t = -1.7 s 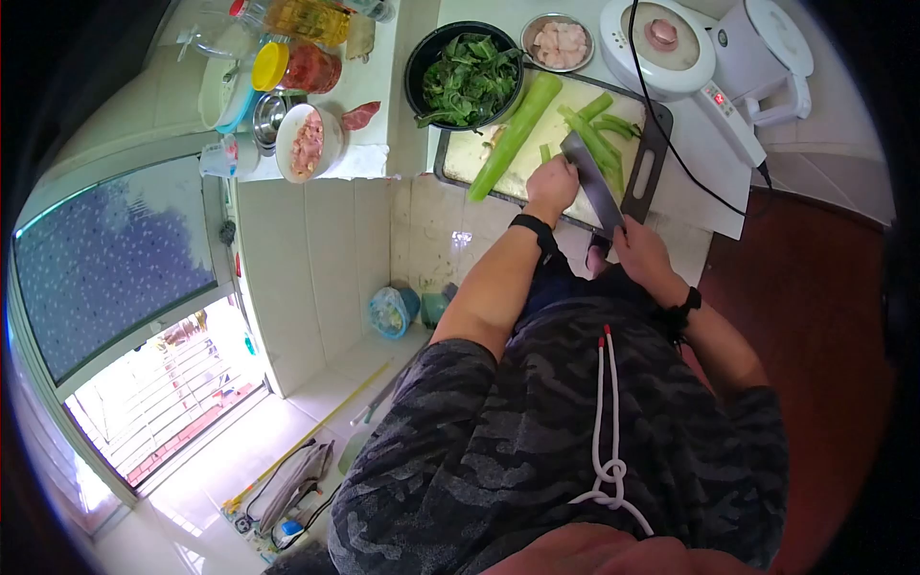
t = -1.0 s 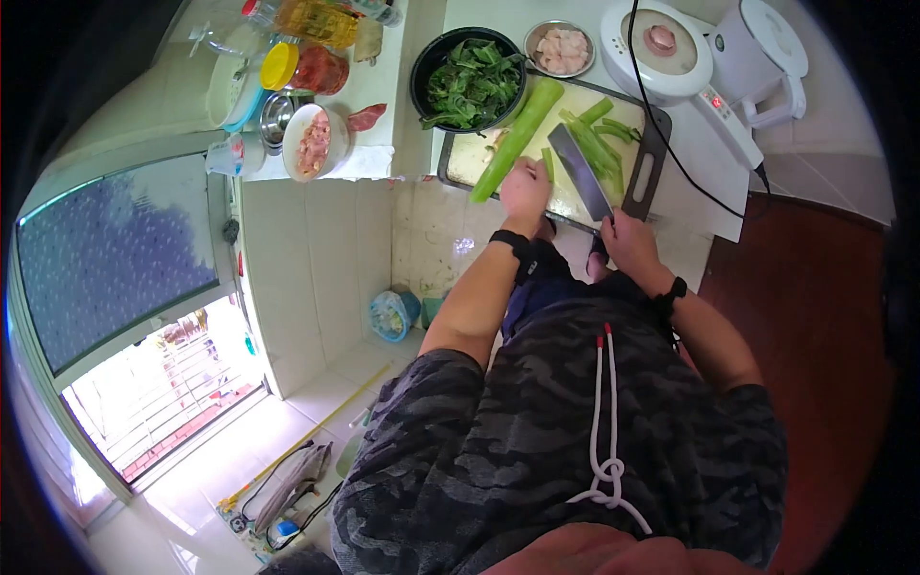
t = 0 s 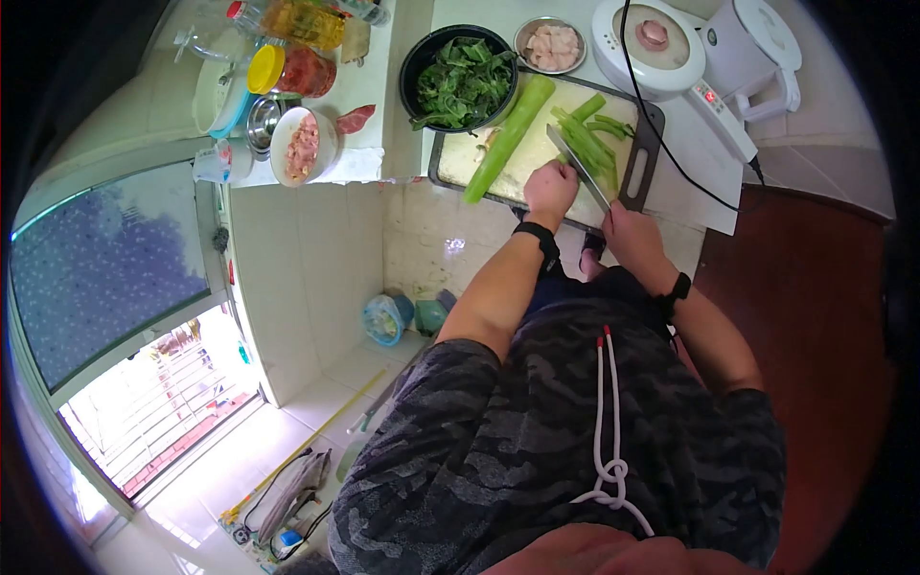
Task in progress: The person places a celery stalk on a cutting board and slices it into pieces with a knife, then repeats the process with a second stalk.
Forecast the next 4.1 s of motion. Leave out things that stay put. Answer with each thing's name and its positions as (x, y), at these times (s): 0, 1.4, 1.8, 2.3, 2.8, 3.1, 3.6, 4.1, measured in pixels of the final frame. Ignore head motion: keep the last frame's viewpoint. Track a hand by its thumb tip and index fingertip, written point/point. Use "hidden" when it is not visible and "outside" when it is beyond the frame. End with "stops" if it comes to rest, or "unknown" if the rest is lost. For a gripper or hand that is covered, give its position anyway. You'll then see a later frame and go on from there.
left hand: (567, 167)/(563, 179) (566, 169)/(561, 181) (562, 170)/(558, 178) (561, 172)/(558, 180) (561, 171)/(557, 180) (564, 172)/(559, 181) (564, 172)/(559, 177) (538, 162)/(537, 166)
right hand: (609, 216)/(615, 220) (600, 204)/(606, 200) (602, 216)/(609, 217) (603, 216)/(610, 218) (598, 212)/(606, 213) (602, 203)/(610, 208) (608, 226)/(617, 226) (602, 208)/(609, 210)

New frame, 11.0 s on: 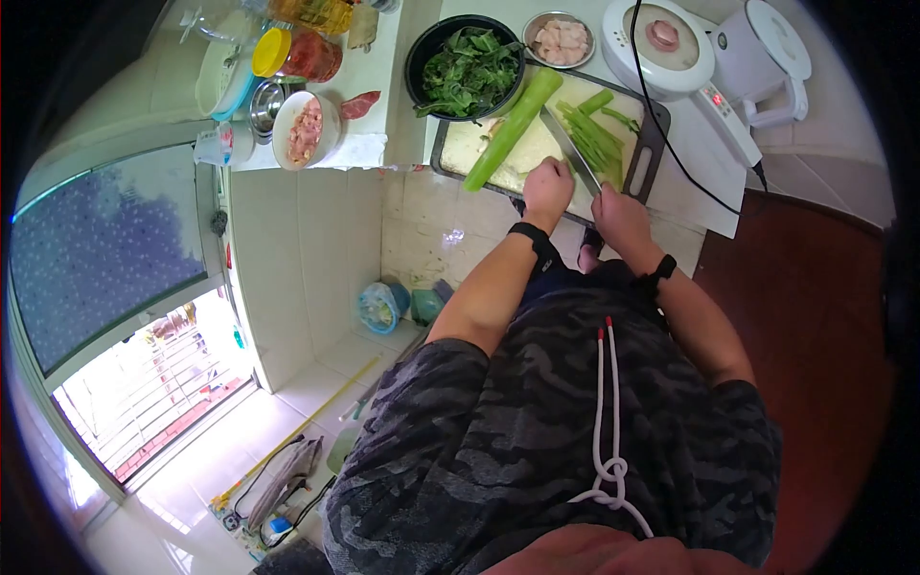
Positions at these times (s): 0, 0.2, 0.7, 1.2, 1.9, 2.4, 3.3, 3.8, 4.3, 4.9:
left hand: (563, 164)/(560, 172) (566, 163)/(562, 170) (566, 164)/(561, 168) (543, 164)/(537, 163) (567, 161)/(567, 177) (563, 161)/(563, 172) stops

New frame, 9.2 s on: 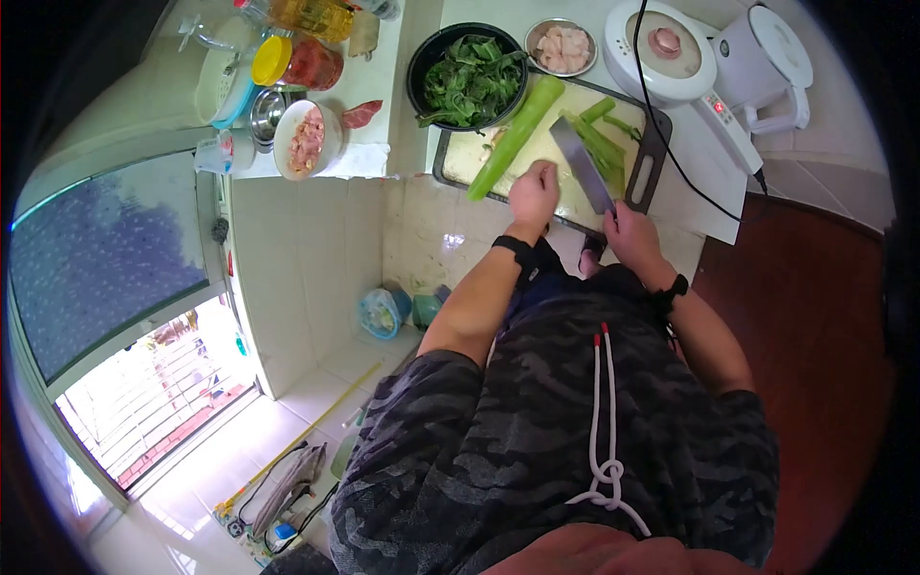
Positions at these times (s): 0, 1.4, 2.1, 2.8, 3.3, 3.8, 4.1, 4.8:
steel cleaver knife: (582, 165) (586, 202) (594, 163) (583, 165) (584, 175) (569, 161) (580, 168) (574, 174)
thin green celery stalk: (622, 126) (627, 127) (547, 80) (568, 164) stops
pile of sliced celery strips: (604, 151) (604, 151) (600, 146) (600, 132) stops
left hand: (552, 168)/(553, 168) (611, 131)/(611, 122) (557, 96)/(545, 93) (570, 172)/(564, 178) (564, 173)/(562, 177) stops
right hand: (608, 212)/(614, 215) (639, 228)/(642, 225) (639, 197)/(644, 196) (616, 212)/(625, 217) (618, 219)/(628, 221) (604, 203)/(613, 204) (612, 212)/(616, 206) (602, 223)/(608, 221)

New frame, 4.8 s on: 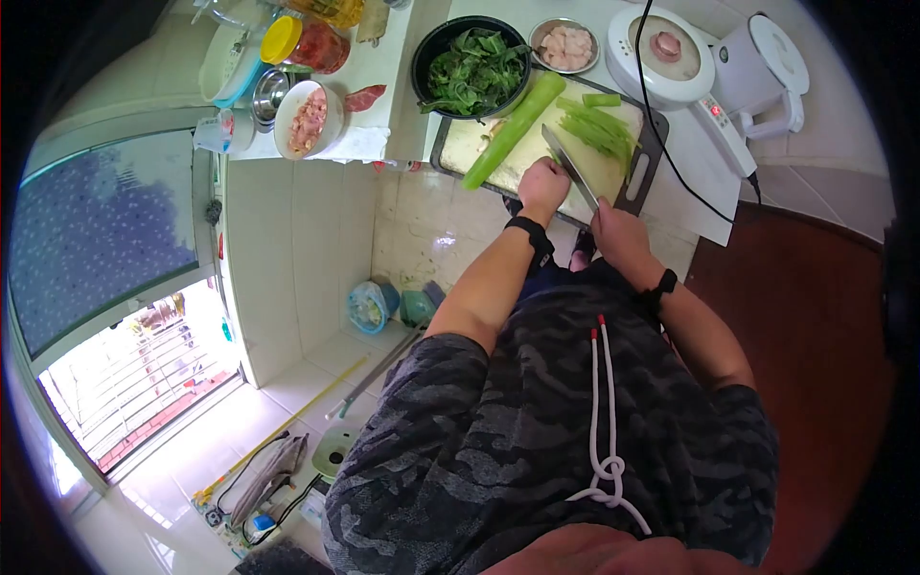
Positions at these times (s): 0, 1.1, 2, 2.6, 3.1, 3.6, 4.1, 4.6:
steel cleaver knife: (571, 167) (575, 155) (580, 158) (587, 188) (588, 208) (578, 201) (597, 156) (595, 159)
thin green celery stalk: (561, 164) (554, 162) (559, 166) (587, 167) (575, 163) (575, 169) (560, 150) (572, 163)
left hand: (557, 170)/(556, 174) (556, 169)/(553, 175) (547, 163)/(544, 167) (568, 161)/(569, 159) (560, 155)/(563, 150) (573, 142)/(578, 135) (552, 135)/(552, 142) (548, 150)/(538, 154)
right hand: (597, 216)/(603, 214) (597, 201)/(603, 198) (608, 207)/(616, 207) (634, 215)/(632, 204) (639, 233)/(642, 228) (620, 236)/(628, 232) (627, 200)/(634, 202) (624, 204)/(632, 208)

